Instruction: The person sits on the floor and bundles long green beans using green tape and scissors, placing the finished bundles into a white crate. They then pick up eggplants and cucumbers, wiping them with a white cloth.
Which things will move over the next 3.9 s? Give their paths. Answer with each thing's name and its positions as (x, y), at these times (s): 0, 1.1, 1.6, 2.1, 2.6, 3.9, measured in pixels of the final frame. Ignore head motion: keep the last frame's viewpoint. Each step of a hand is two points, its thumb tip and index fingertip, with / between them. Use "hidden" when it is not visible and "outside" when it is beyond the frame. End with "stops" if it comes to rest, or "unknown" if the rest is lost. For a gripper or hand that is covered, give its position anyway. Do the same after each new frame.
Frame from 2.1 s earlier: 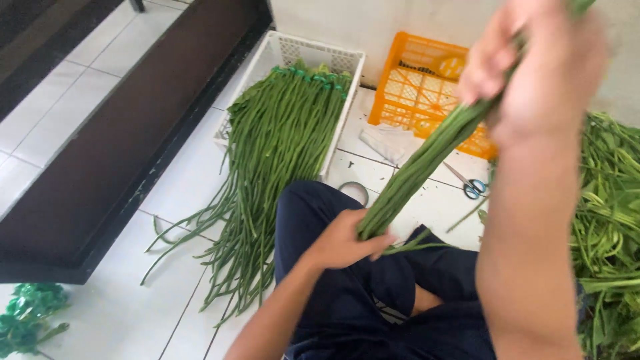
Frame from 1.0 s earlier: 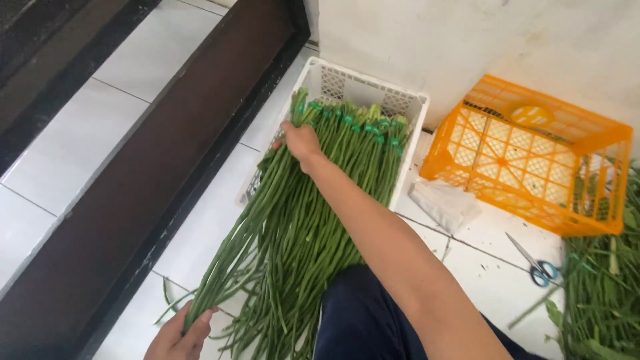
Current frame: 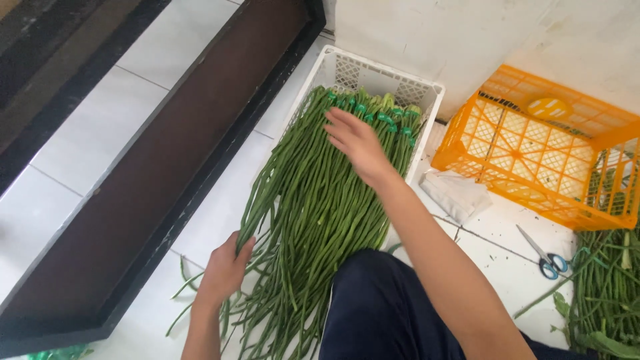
tied bundle of long green beans: (273, 175) (267, 198) stops
roll of green tape: (443, 312) (443, 312) (443, 312) (443, 312) (439, 293) (444, 256)
left hand: (250, 243)/(248, 250) (402, 316)/(402, 294) (403, 265)/(375, 249) (417, 290)/(396, 274) (433, 309)/(420, 297) (444, 300)/(435, 278)
right hand: (332, 129)/(333, 111) (533, 354)/(530, 345) outside/(527, 359) outside outside outside

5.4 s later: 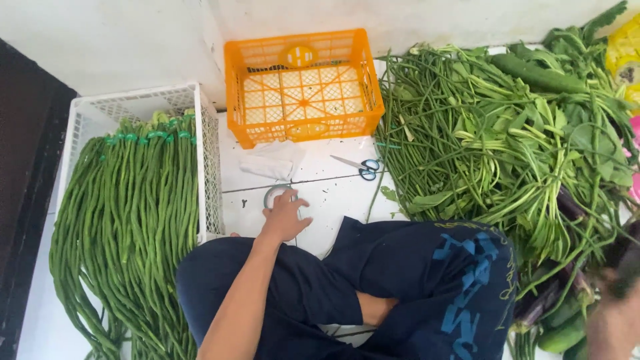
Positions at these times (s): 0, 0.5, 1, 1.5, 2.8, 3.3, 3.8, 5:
slim dark green cucumber: (622, 275) (345, 180) (340, 226) (340, 219) stops
plump purple eggplant: outside outside outside outside outside outside (369, 146) (367, 168)
slender dark purple eggplant: outside outside outside outside outside outside (349, 172) (352, 185)
thick light green cucumber: (566, 333) (566, 333) (566, 333) (566, 333) (566, 333) (566, 333) (566, 333) (613, 337)
left hand: (309, 220)/(306, 208) (326, 184)/(318, 180) (334, 214)/(331, 207) (332, 229)/(336, 210) (323, 234)/(335, 211) (329, 230)/(334, 210) (328, 226)/(328, 208) (327, 228)/(330, 204)
right hand: (572, 274)/(604, 281) (362, 194)/(362, 188) (437, 210)/(429, 198) outside (630, 277)/outside (607, 223)/(623, 211) (375, 192)/(384, 169) (577, 314)/(606, 319)

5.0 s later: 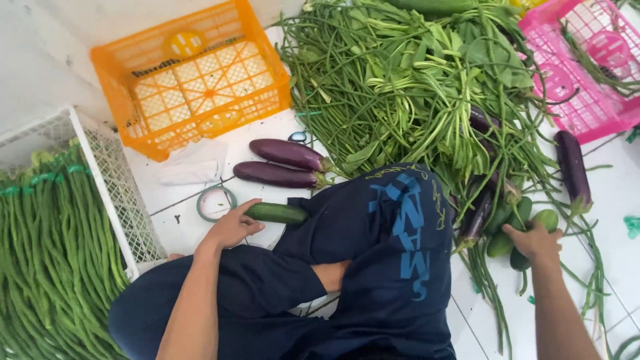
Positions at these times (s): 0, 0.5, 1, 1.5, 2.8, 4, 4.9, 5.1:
thick light green cucumber: (535, 238) (541, 247) (618, 194) (331, 103) (325, 170) (305, 151) (306, 158) (306, 158)
thick dark green cucumber: (510, 228) (527, 229) (574, 211) (319, 129) (304, 146) (323, 137) stops
left hand: (259, 228)/(258, 202) (258, 229)/(259, 200) (262, 227)/(263, 202) (261, 219)/(263, 202) (236, 218)/(228, 208) (235, 222)/(232, 208) (236, 222)/(242, 221) (238, 220)/(243, 216)
right hand: (505, 228)/(529, 224) (515, 231)/(530, 235) (541, 231)/(576, 208) (332, 157)/(333, 123) (315, 158)/(320, 137) (315, 162)/(314, 147) (300, 169)/(308, 147) (297, 166)/(310, 145)

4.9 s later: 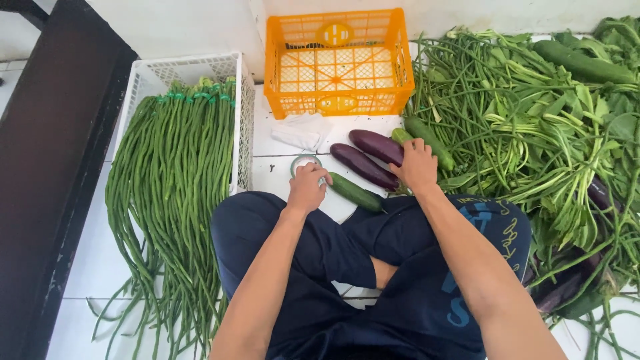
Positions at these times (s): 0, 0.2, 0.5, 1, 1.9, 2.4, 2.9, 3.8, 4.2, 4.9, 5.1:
plump purple eggplant: (378, 146) (381, 146) (370, 139) (289, 140) (288, 152) (339, 170) (316, 160) (305, 182) (334, 186) (327, 198) (290, 177)
white cloth: (302, 132) (302, 132) (302, 132) (302, 132) (308, 126) (346, 142) (320, 194) (352, 185) (372, 168) (315, 158) (289, 192)
left hand: (324, 185)/(330, 186) (326, 184)/(331, 182) (336, 169)/(349, 147) (314, 140)/(283, 133) (265, 121)/(265, 138) (333, 151)/(326, 140) (302, 162)/(312, 162) (282, 167)/(298, 170) (327, 173)/(324, 165) (314, 170)/(322, 169) (289, 167)/(306, 168)
right hand: (391, 165)/(407, 148) (391, 161)/(409, 148) (386, 154)/(406, 140) (354, 183)/(354, 167) (306, 136)/(316, 133) (349, 150)/(351, 130) (313, 224)/(319, 199) (383, 191)/(373, 177) (380, 184)/(382, 158) (325, 189)/(316, 170) (320, 214)/(308, 206)

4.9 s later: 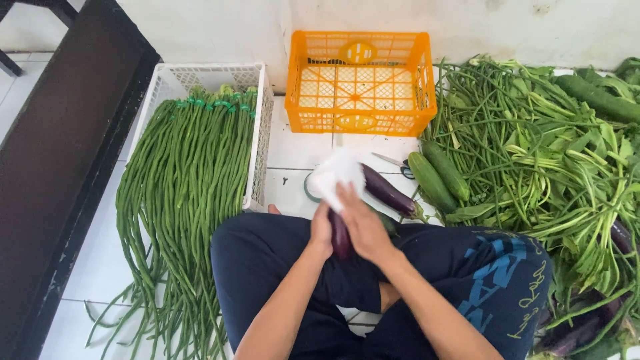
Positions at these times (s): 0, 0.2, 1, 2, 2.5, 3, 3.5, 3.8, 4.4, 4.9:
plump purple eggplant: (340, 218) (304, 194) (367, 212) (368, 212) (358, 213) (369, 208) (368, 202) (364, 211) (390, 234) (392, 244)
white cloth: (337, 179) (308, 212) (407, 183) (372, 193) (368, 193) (378, 195) (397, 201) (433, 176) (447, 173) (471, 190)
left hand: (331, 190)/(338, 188) (306, 185)/(321, 186) (367, 197)/(364, 192) unknown
right hand: (344, 211)/(335, 190) (336, 236)/(324, 226) (389, 195)/(393, 185) (386, 189)/(379, 199) (375, 193)/(365, 197) (385, 191)/(378, 201) (387, 197)/(374, 196) (413, 187)/(411, 186) (450, 185)/(444, 177) (486, 183)/(465, 176)

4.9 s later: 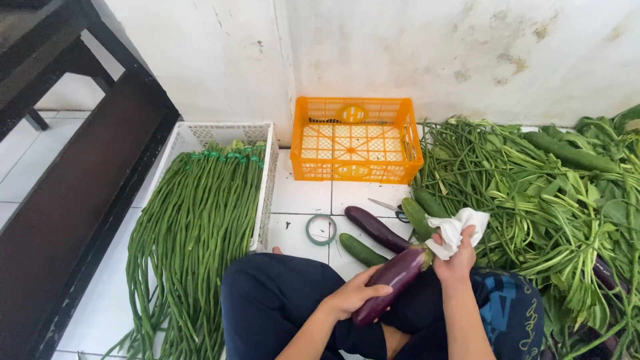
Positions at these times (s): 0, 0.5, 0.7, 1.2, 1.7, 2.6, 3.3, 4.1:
plump purple eggplant: (391, 284) (388, 291) (386, 281) (376, 272) (347, 258) (377, 268) (369, 266) (340, 230)
white cloth: (459, 230) (484, 233) (474, 225) (411, 218) (355, 243) (410, 223) (394, 213) (336, 264)
left hand: (386, 291)/(393, 269) (384, 300)/(391, 273) (383, 293)/(386, 263) (380, 285)/(374, 249) (356, 251)/(332, 239) (372, 266)/(369, 248) (368, 258)/(375, 254) (363, 246)/(364, 249)
right hand: (475, 226)/(456, 219) (499, 234)/(486, 225) (487, 230)/(485, 223) (400, 239)/(407, 222) (371, 260)/(372, 268) (410, 232)/(400, 233) (385, 237)/(398, 210) (337, 307)/(329, 277)

